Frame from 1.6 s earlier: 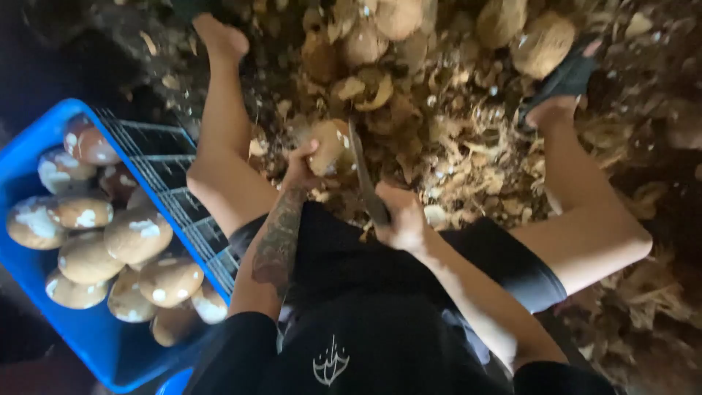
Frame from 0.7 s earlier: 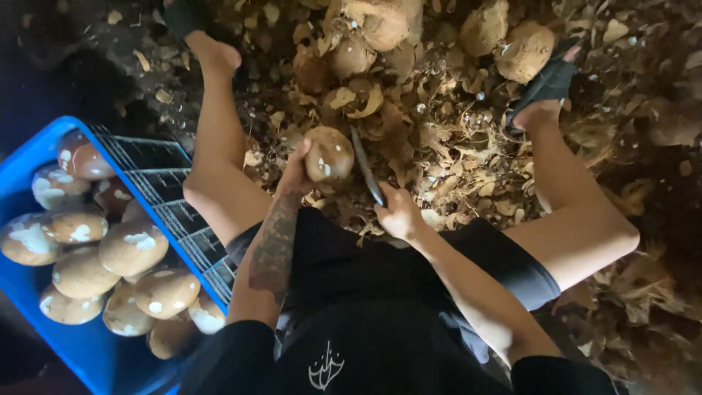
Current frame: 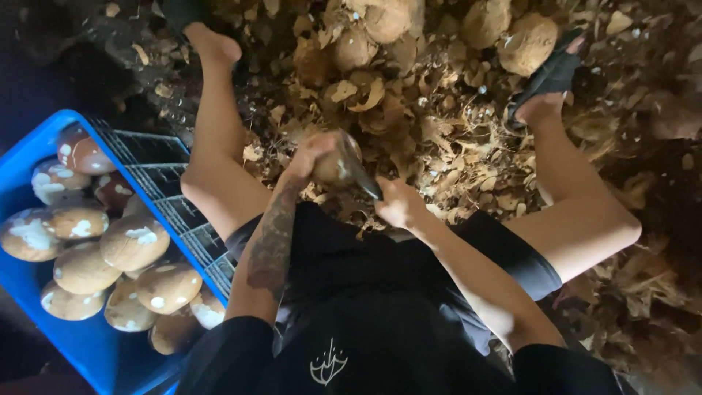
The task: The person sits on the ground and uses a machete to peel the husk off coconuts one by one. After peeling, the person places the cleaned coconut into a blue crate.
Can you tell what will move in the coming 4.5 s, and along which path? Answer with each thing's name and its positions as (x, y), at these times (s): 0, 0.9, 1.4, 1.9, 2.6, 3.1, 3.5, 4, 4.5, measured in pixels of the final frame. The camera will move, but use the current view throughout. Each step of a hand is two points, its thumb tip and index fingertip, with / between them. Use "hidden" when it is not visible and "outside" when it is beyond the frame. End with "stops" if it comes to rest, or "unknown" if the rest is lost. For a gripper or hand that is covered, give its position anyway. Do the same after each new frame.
curved machete: (359, 170) (384, 165) (384, 153) (355, 174) (345, 185) (365, 165) (393, 138) (407, 145) hidden
peeled coconut with white spots: (332, 157) (337, 165) (334, 171) (340, 171) (343, 160) (333, 163) (329, 160) (336, 157) (268, 114)
left hand: (345, 143)/(343, 135) (343, 152)/(338, 135) (302, 155)/(314, 165) (330, 137)/(327, 179) (327, 137)/(343, 152) (319, 133)/(339, 142) (296, 131)/(342, 126) (314, 132)/(341, 138) (231, 107)/(240, 86)
right hand: (381, 206)/(376, 192) (388, 194)/(386, 192) (389, 196)/(387, 195) (374, 218)/(372, 199) (357, 224)/(364, 193) (370, 223)/(367, 204) (384, 159)/(397, 164) (390, 176)/(404, 165) (274, 128)/(296, 84)

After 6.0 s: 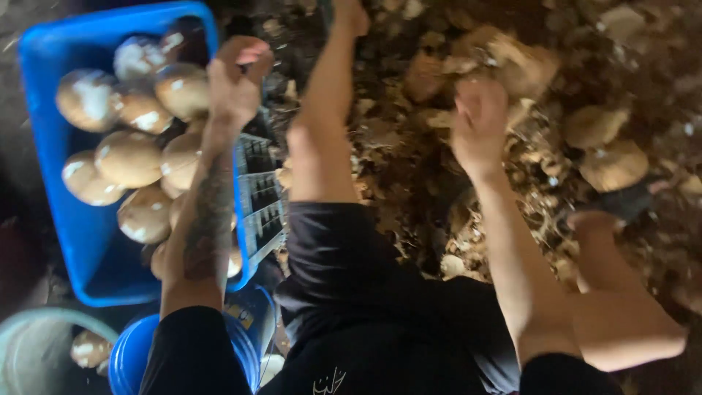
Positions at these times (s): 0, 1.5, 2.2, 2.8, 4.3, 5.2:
curved machete: hidden (478, 198) outside (615, 252) (450, 212) (481, 177)
brown fibrous coconut: (426, 77) (405, 88) (416, 175) (402, 160) (418, 185) (426, 189)
left hand: (267, 54)/(266, 48) (419, 27)/(398, 31) (410, 142)/(418, 158) (379, 130)/(395, 143) (422, 140)/(416, 165) (409, 142)/(430, 154)
right hand: (464, 106)/(462, 89) (453, 238)/(447, 234) (502, 326)/(509, 327) (481, 300)/(485, 302) (432, 262)/(429, 275) (448, 216)/(455, 217)

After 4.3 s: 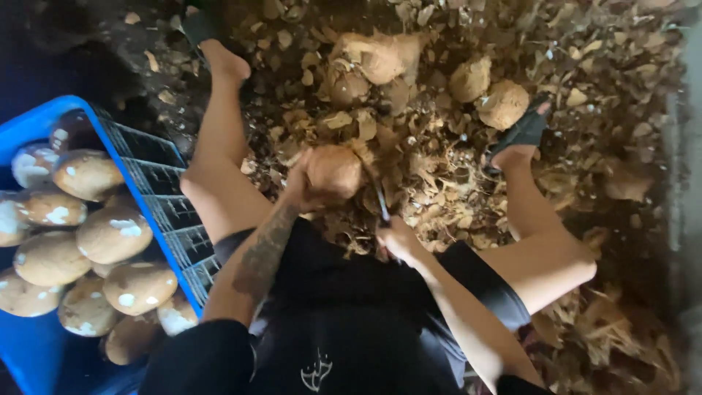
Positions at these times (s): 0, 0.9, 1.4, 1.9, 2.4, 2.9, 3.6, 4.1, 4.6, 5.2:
curved machete: (375, 187) (398, 149) (400, 163) (401, 177) (403, 189) (403, 189) (403, 189) (403, 189) (403, 189) (408, 175)
brown fibrous coconut: (333, 172) (344, 174) (362, 191) (382, 186) (365, 185) (356, 177) (344, 162) (329, 163) (320, 160) (318, 157)
tuft of coconut husk: hidden hidden (384, 164) (451, 167) (563, 145) hidden hidden hidden hidden hidden
left hand: (316, 131)/(332, 158) (311, 138)/(340, 144) (354, 181)/(366, 165) (358, 184)/(393, 160) (344, 167)/(378, 160) (335, 148)/(358, 156) (326, 132)/(353, 144) (302, 133)/(331, 144) (294, 132)/(322, 138) (290, 138)/(318, 140)
right hand: (379, 237)/(381, 251) (386, 194)/(393, 193) (389, 164)/(381, 150) (472, 128)/(444, 146) (626, 158)/(615, 141) (378, 185)/(372, 155) (555, 187)/(573, 173) (515, 172)/(545, 169) (388, 215)/(396, 214) (396, 192)/(395, 194)

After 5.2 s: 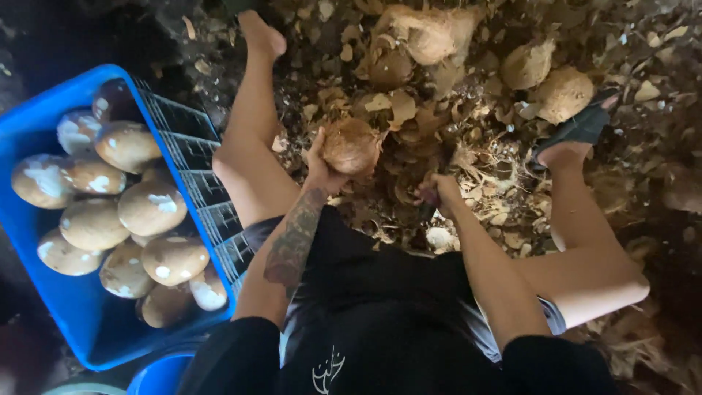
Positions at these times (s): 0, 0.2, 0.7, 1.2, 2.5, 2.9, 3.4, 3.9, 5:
curved machete: (441, 170) (467, 133) (375, 183) (402, 183) (447, 209) (390, 198) (388, 188) (378, 199) (398, 196)
brown fibrous coconut: (350, 146) (357, 149) (358, 158) (357, 154) (353, 151) (354, 160) (353, 156) (350, 152) (347, 153)
left hand: (324, 125)/(351, 127) (338, 130)/(353, 131) (349, 133)/(352, 144) (342, 128)/(356, 134) (346, 134)/(340, 125) (348, 144)/(340, 131) (348, 147)/(340, 130) (327, 137)/(347, 130) (324, 128)/(345, 130)
right hand: (427, 187)/(424, 189) (434, 186)/(437, 188) (387, 234)/(386, 243) (395, 229)/(402, 225) (396, 240)/(399, 244) (386, 246)/(388, 251) (393, 235)/(389, 235) (363, 238)/(373, 257) (386, 231)/(385, 235)

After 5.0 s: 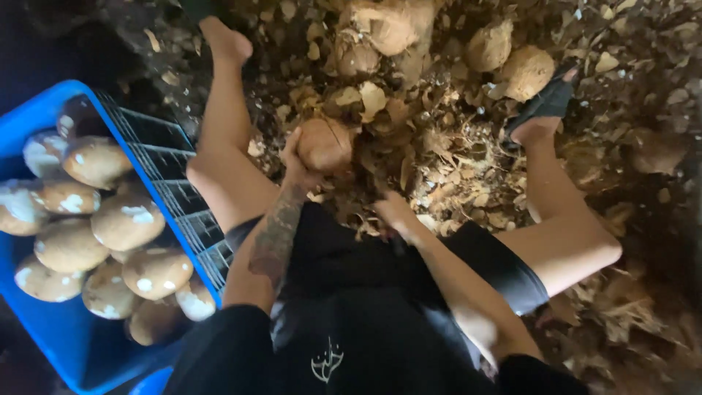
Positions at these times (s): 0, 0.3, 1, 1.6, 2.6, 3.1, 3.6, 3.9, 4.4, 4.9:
curved machete: (378, 181) (408, 150) (450, 148) (436, 155) (382, 156) (398, 159) (384, 188) (493, 197) (411, 150) (381, 160)
brown fibrous coconut: (325, 146) (328, 146) (322, 153) (323, 146) (332, 148) (334, 156) (338, 152) (337, 156) (334, 151) (325, 144)
left hand: (297, 123)/(320, 123) (301, 112)/(326, 124) (304, 128)/(318, 132) (303, 131)/(315, 129) (306, 135)/(328, 130) (308, 133)/(326, 128) (317, 129)/(337, 133) (325, 132)/(331, 139) (318, 130)/(326, 133) (291, 126)/(328, 127)
right hand: (370, 217)/(371, 221) (381, 217)/(385, 220) (386, 217)/(394, 218) (379, 207)/(385, 211) (385, 206)/(387, 206) (398, 205)/(396, 192) (385, 210)/(387, 204) (387, 211)/(393, 214) (385, 212)/(388, 213) (386, 214)/(381, 213)

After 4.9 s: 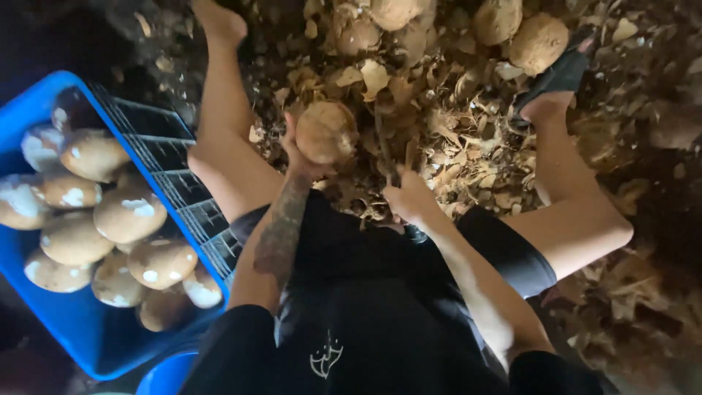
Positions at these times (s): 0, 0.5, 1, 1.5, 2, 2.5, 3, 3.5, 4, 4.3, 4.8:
curved machete: (384, 148) (389, 179) (373, 169) (367, 160) (390, 163) (465, 128) (385, 135) (386, 159) (380, 171) (444, 114) (407, 120)
brown fibrous coconut: (326, 133) (330, 146) (330, 130) (325, 134) (319, 137) (333, 146) (326, 130) (324, 124) (327, 126) (330, 131) (327, 126)
left hand: (290, 115)/(329, 115) (291, 124)/(310, 144) (307, 113)/(320, 114) (303, 108)/(322, 112) (292, 107)/(321, 114) (304, 121)/(332, 119) (287, 114)/(316, 112) (290, 111)/(316, 100) (302, 115)/(316, 109) (312, 117)/(302, 130) (297, 111)/(320, 110)
right hand: (390, 203)/(385, 202) (386, 213)/(387, 224) (372, 200)/(371, 198) (383, 206)/(384, 200) (372, 199)/(374, 198) (386, 200)/(398, 206) (381, 200)/(380, 194) (379, 192)/(377, 198) (364, 195)/(363, 197) (391, 183)/(398, 182) (392, 181)/(392, 176)

